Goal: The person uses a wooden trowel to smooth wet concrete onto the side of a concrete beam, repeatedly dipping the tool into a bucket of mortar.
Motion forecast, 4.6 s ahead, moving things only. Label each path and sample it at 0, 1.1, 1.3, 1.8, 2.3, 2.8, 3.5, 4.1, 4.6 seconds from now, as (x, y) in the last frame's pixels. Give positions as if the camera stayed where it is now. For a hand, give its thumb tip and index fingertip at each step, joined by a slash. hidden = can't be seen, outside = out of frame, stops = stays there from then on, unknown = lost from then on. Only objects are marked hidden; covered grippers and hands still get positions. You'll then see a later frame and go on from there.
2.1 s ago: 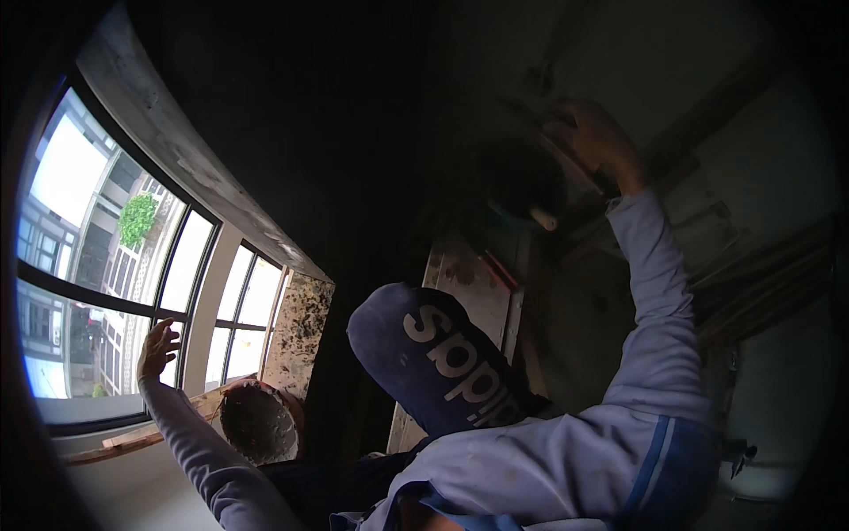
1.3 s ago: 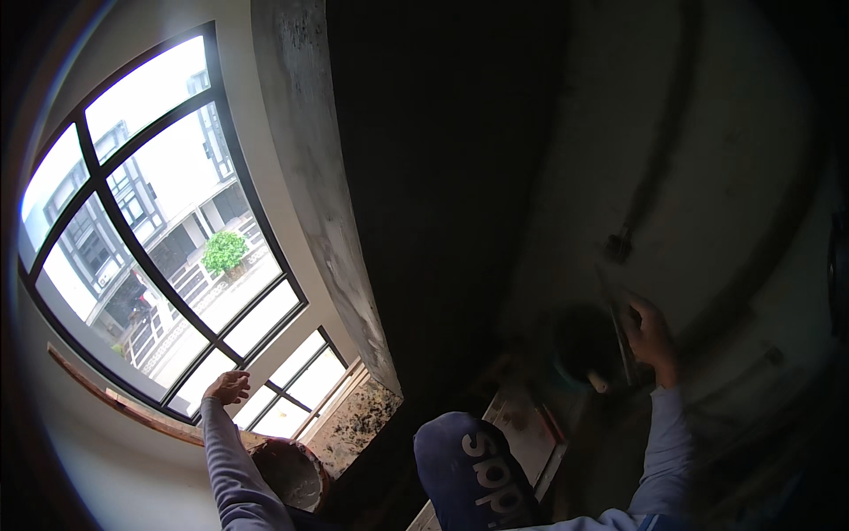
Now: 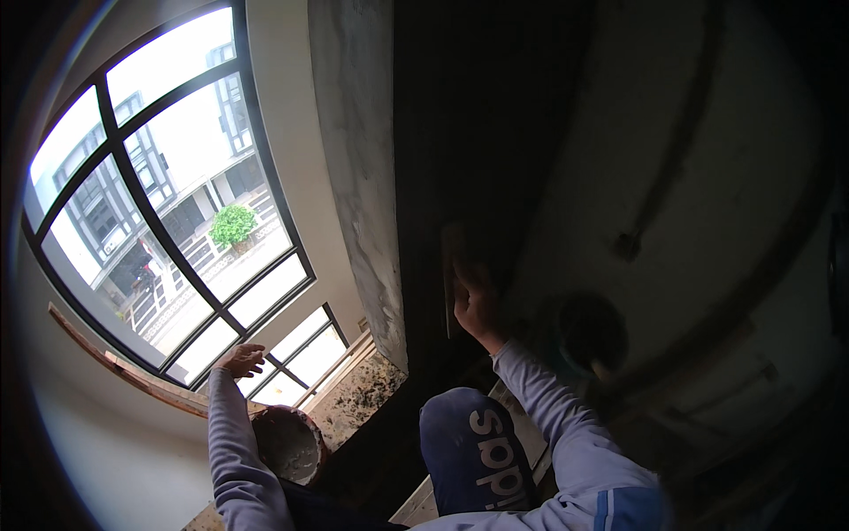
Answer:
rectangular wooden trowel: (452, 276) (470, 181) (409, 131) (410, 36) (424, 27) (445, 250) (427, 200) (428, 122) (441, 268)
left hand: (260, 352)/(262, 349) (259, 370)/(261, 367) (262, 374)/(263, 370) (267, 377)/(268, 373) (267, 380)/(268, 375) (261, 378)/(260, 374) (260, 380)/(261, 373) (258, 396)/(258, 386) (249, 409)/(252, 405)
right hand: (456, 265)/(450, 239) (464, 162)/(460, 136) (439, 125)/(433, 95) (445, 47)/(442, 10) (464, 7)/outside (460, 215)/(463, 183) (456, 168)/(458, 131) (456, 115)/(463, 77) (446, 266)/(434, 240)

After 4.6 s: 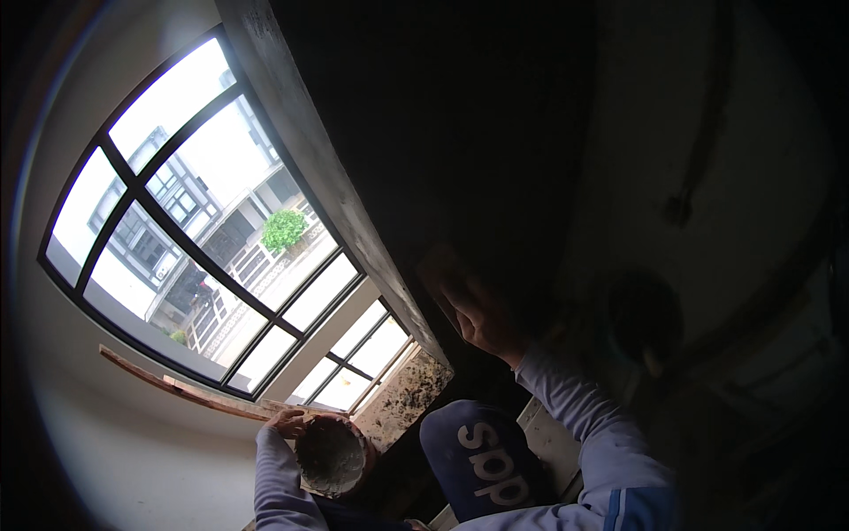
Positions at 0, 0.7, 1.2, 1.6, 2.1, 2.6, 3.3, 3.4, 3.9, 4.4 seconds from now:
rectangular wooden trowel: (444, 289) (397, 179) (395, 193) outside (423, 53) (397, 251) (491, 119) (431, 188) (352, 68) (472, 222)
right hand: (451, 285)/(431, 261) (419, 143)/(398, 106) (412, 153)/(385, 126) outside (434, 23)/outside (429, 238)/(405, 208) (469, 128)/(458, 90) (450, 144)/(432, 105) (390, 44)/(380, 18) (467, 210)/(467, 182)

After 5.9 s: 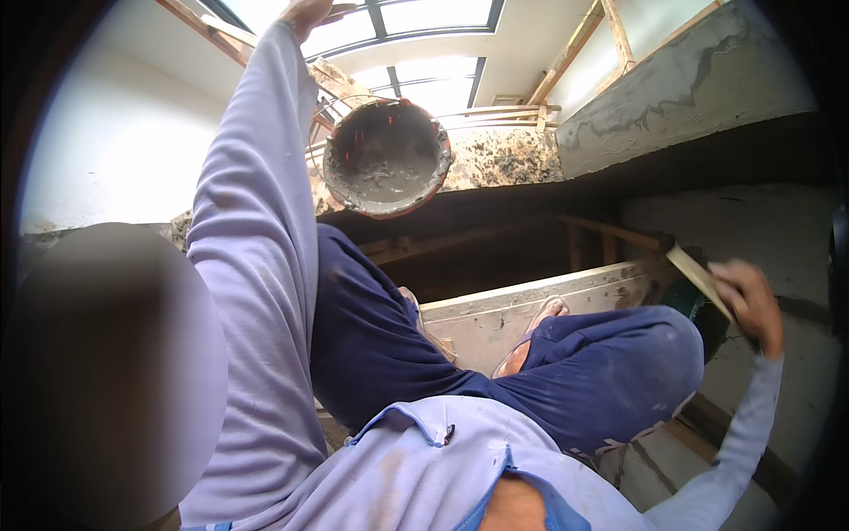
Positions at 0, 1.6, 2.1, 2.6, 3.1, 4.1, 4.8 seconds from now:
rectangular wooden trowel: (700, 281) (436, 109) hidden hidden hidden hidden hidden
left hand: outside (280, 2)/outside (445, 25)/(458, 25) (428, 97)/(428, 101) (432, 98)/(437, 101) (423, 99)/(430, 101) (431, 83)/(436, 94)
right hand: (729, 295)/(726, 276) (529, 90)/(508, 82) unknown

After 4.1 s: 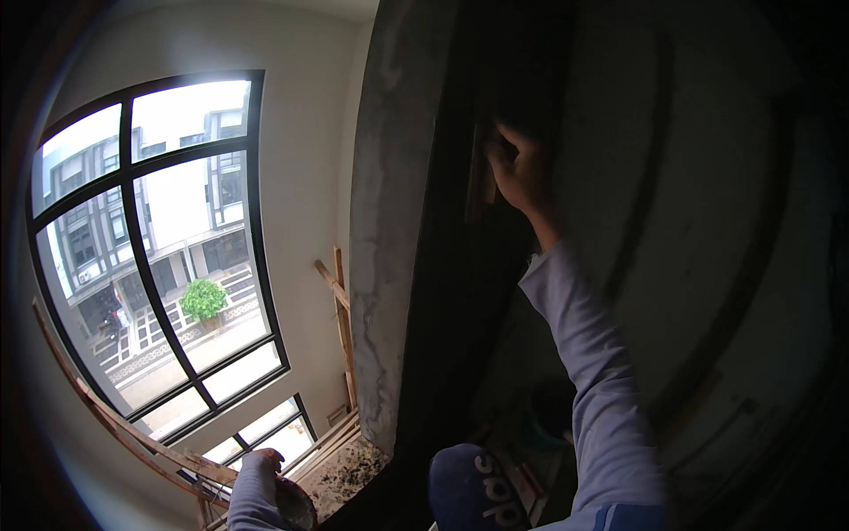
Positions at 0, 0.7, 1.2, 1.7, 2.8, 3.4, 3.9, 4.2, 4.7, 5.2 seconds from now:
rectangular wooden trowel: (480, 166) (463, 88) (476, 154) (481, 251) (505, 112) (450, 217) outside (447, 174) (414, 180) (386, 225)
left hand: (278, 464)/(283, 463) (275, 453)/(283, 458) (277, 457)/(282, 463) (276, 461)/(280, 466) (287, 72)/(293, 91) unknown
right hand: (486, 147)/(488, 123) (479, 83)/(483, 64) (489, 142)/(496, 121) (483, 229)/(490, 205) (488, 97)/(497, 81) (463, 198)/(469, 206) (447, 26)/(455, 30) (464, 161)/(460, 172) (438, 189)/(447, 188) (415, 226)/(411, 229)

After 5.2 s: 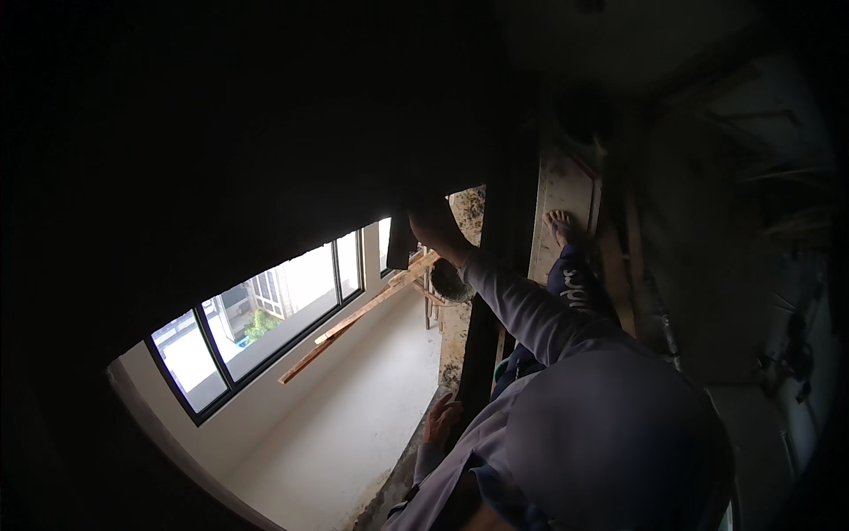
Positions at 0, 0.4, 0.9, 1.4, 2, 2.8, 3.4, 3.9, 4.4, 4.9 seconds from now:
rectangular wooden trowel: (401, 231) (416, 229) (322, 312) (268, 325) (206, 395) (388, 231) (259, 348) (287, 318) (500, 312) (540, 325)
left hand: (454, 406)/(451, 395) (446, 405)/(442, 391) (447, 413)/(443, 400) (457, 418)/(455, 404) (460, 407)/(455, 391) (485, 415)/(483, 401) (482, 413)/(480, 398) (494, 414)/(494, 401) (508, 392)/(508, 383) (440, 312)/(439, 315)
right hand: (408, 208)/(403, 198) (418, 193)/(413, 195) (329, 274)/(321, 245) (298, 279)/(290, 256) (265, 372)/(240, 350) (387, 215)/(387, 195) (312, 339)/(298, 304) (309, 307)/(298, 267) (505, 303)/(503, 293) (549, 318)/(541, 321)

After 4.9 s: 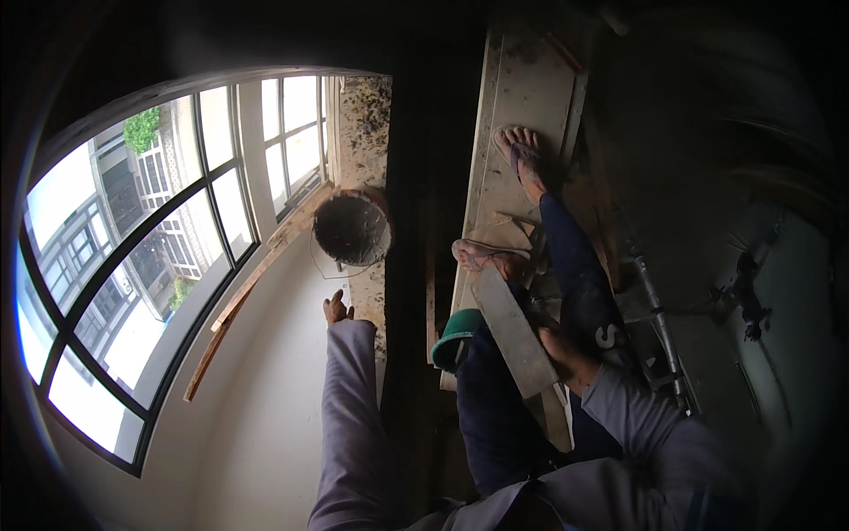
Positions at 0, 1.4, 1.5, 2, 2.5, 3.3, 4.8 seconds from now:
rectangular wooden trowel: (512, 329) (606, 117) (590, 101) (539, 99) (531, 88) (625, 96) hidden
reddish mortar bucket: (353, 228) (551, 67) (551, 71) (568, 75) stops
left hand: (337, 290)/(337, 292) (522, 75)/(535, 100) (520, 78)/(533, 100) (480, 236)/(475, 231) (496, 369)/(478, 347) (492, 373)/(479, 352) (471, 452)/(468, 433)
right hand: (529, 318)/(511, 320) (628, 119)/(615, 106) (613, 100)/(599, 91) (555, 87)/(543, 90) (548, 89)/(535, 88) (581, 138)/(549, 102) unknown

